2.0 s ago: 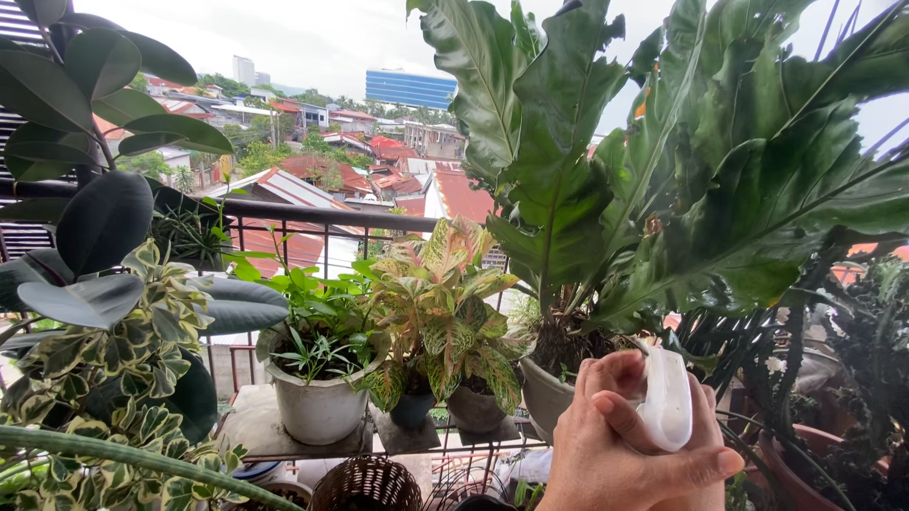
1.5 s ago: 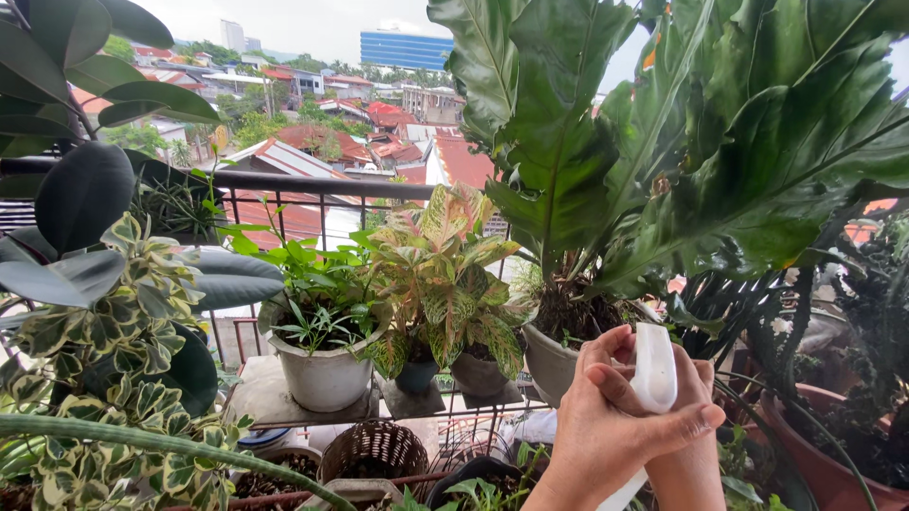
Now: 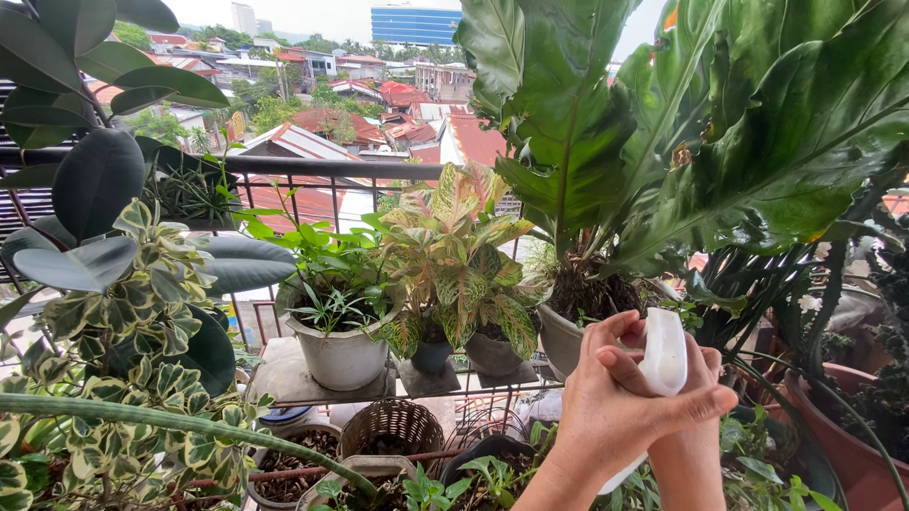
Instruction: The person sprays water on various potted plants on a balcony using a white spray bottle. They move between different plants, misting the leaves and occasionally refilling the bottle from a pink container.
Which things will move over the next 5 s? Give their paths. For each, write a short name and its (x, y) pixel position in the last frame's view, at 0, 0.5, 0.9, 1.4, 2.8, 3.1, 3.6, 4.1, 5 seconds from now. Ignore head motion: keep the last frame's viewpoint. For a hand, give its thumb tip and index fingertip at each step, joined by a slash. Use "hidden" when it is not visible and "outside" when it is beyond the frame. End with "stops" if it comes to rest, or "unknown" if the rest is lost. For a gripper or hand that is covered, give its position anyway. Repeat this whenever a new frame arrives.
white spray bottle: (653, 386) (683, 391) (699, 392) (686, 395) (645, 382) (619, 375) (632, 311) (673, 222) (676, 290)
left hand: (722, 396)/(627, 325) (751, 409)/(655, 339) (789, 412)/(685, 331) (768, 418)/(686, 337) (728, 403)/(616, 314) (679, 363)/(612, 324) (699, 258)/(639, 245) (770, 145)/(704, 143) (775, 242)/(717, 228)
right hand: (607, 360)/(647, 350) (631, 350)/(671, 341) (633, 353)/(673, 341) (622, 362)/(661, 346) (584, 366)/(620, 334) (582, 341)/(612, 339) (622, 241)/(630, 242) (713, 142)/(700, 146) (719, 213)/(715, 214)

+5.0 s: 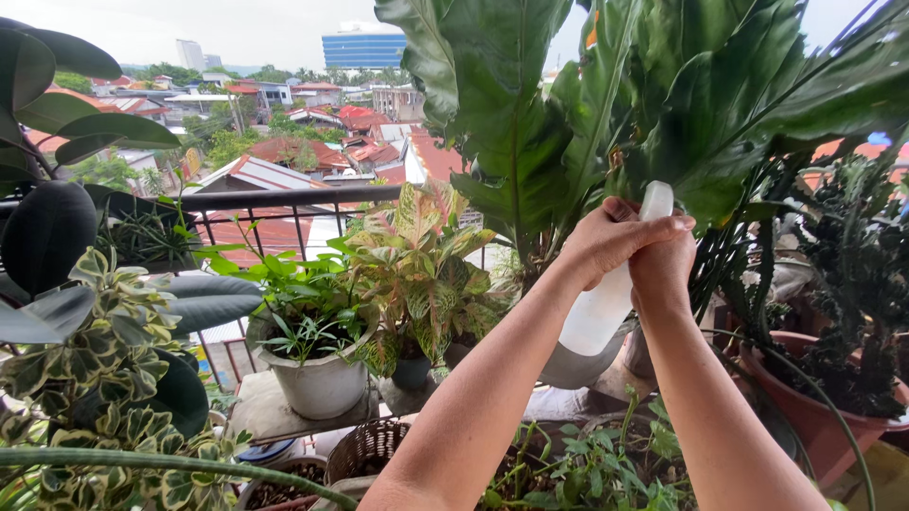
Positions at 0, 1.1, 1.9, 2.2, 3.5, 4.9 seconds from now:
white spray bottle: (614, 281) (498, 392) (652, 470) (755, 413) outside outside
left hand: (683, 229)/(642, 220) (525, 317)/(482, 324) (723, 407)/(635, 372) (850, 366)/(729, 329) outside outside
right hand: (640, 207)/(638, 208) (471, 332)/(468, 336) (616, 388)/(624, 380) (716, 347)/(720, 336) outside outside/(901, 122)

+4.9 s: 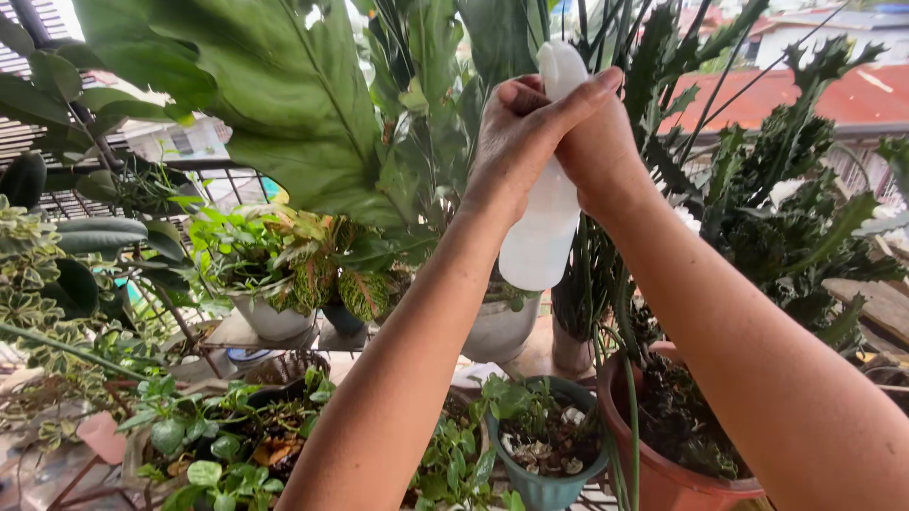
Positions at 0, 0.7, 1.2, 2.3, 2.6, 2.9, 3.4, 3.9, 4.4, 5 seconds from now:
white spray bottle: (548, 192) (643, 234) (665, 262) (653, 424) (648, 457) (623, 485) (594, 469) (582, 438) (581, 407) (572, 384)
left hand: (605, 82)/(546, 86) (699, 148)/(655, 151) (741, 178)/(688, 181) (706, 380)/(666, 374) (696, 415)/(644, 388) (660, 431)/(617, 421) (627, 423)/(596, 415) (608, 396)/(590, 398) (604, 365)/(588, 368) (595, 351)/(586, 372)
right hand: (539, 114)/(540, 116) (637, 151)/(634, 154) (654, 181)/(652, 180) (632, 361)/(643, 354) (625, 391)/(636, 392) (600, 413)/(611, 418) (577, 407)/(587, 411) (570, 384)/(581, 388) (573, 363)/(585, 370) (555, 347)/(562, 350)

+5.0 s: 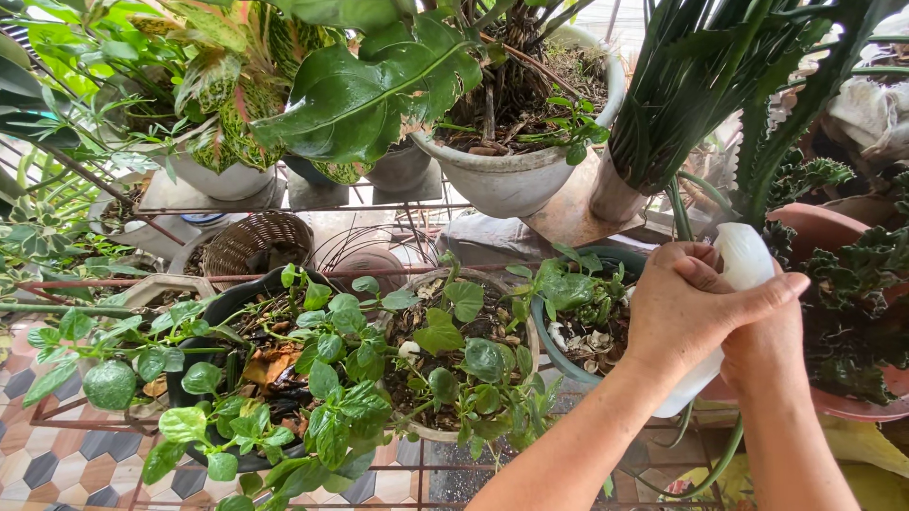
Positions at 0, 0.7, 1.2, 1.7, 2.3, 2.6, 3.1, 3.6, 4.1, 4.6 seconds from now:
white spray bottle: (716, 324) (701, 463) outside outside outside outside outside outside hidden outside
left hand: (800, 291)/(720, 292) (761, 424)/(685, 392) outside/(708, 476) outside outside outside outside outside unknown
right hand: (689, 265)/(691, 265) (672, 397)/(681, 392) (695, 475)/(691, 474) outside outside outside (892, 354)/outside outside outside outside

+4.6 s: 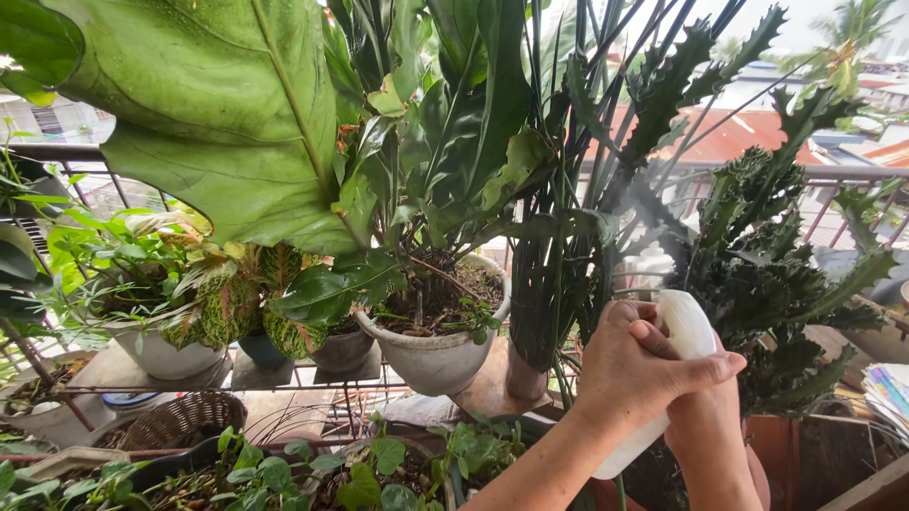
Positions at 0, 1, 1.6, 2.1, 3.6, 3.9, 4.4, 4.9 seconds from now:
white spray bottle: (668, 376) (704, 478) outside outside outside outside outside outside
left hand: (739, 367)/(659, 330) (777, 491)/(688, 422) outside outside outside outside outside outside
right hand: (645, 332)/(650, 319) (670, 432)/(676, 429) outside/(748, 507) outside outside outside outside outside

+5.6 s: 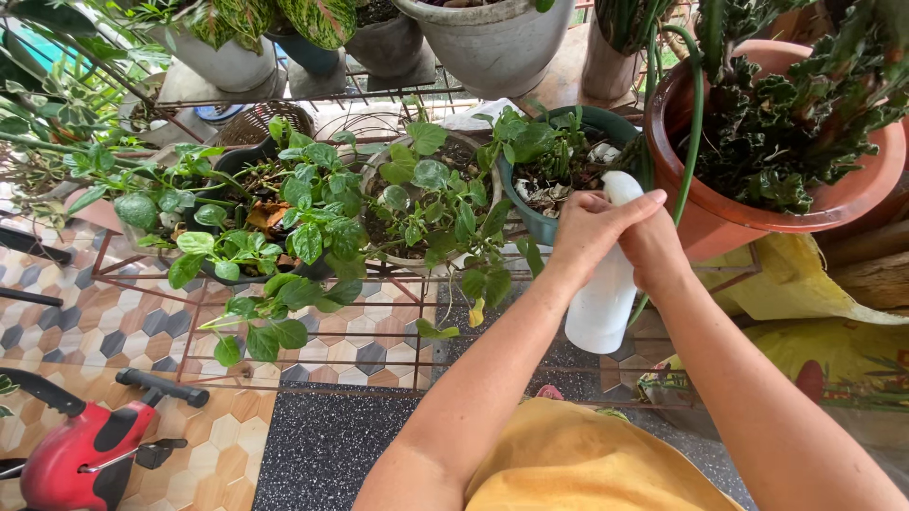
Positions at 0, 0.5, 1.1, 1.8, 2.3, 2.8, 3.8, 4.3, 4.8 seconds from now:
white spray bottle: (608, 270) (536, 289) (487, 328) (413, 337) (400, 352) (394, 337) (326, 284) (264, 254) (185, 160)
left hand: (651, 199)/(611, 206) (558, 211)/(532, 211) (496, 270)/(475, 244) (421, 293)/(415, 255) (409, 312)/(426, 279) (363, 324)/(387, 244) (329, 294)/(349, 226) (235, 204)/(286, 179) (173, 158)/(188, 145)
right hand: (594, 200)/(596, 212) (503, 221)/(514, 231) (438, 275)/(453, 275) (382, 280)/(399, 275) (373, 288)/(398, 280) (371, 286)/(389, 259) (315, 347)/(336, 236) (251, 296)/(259, 235) (183, 215)/(211, 185)

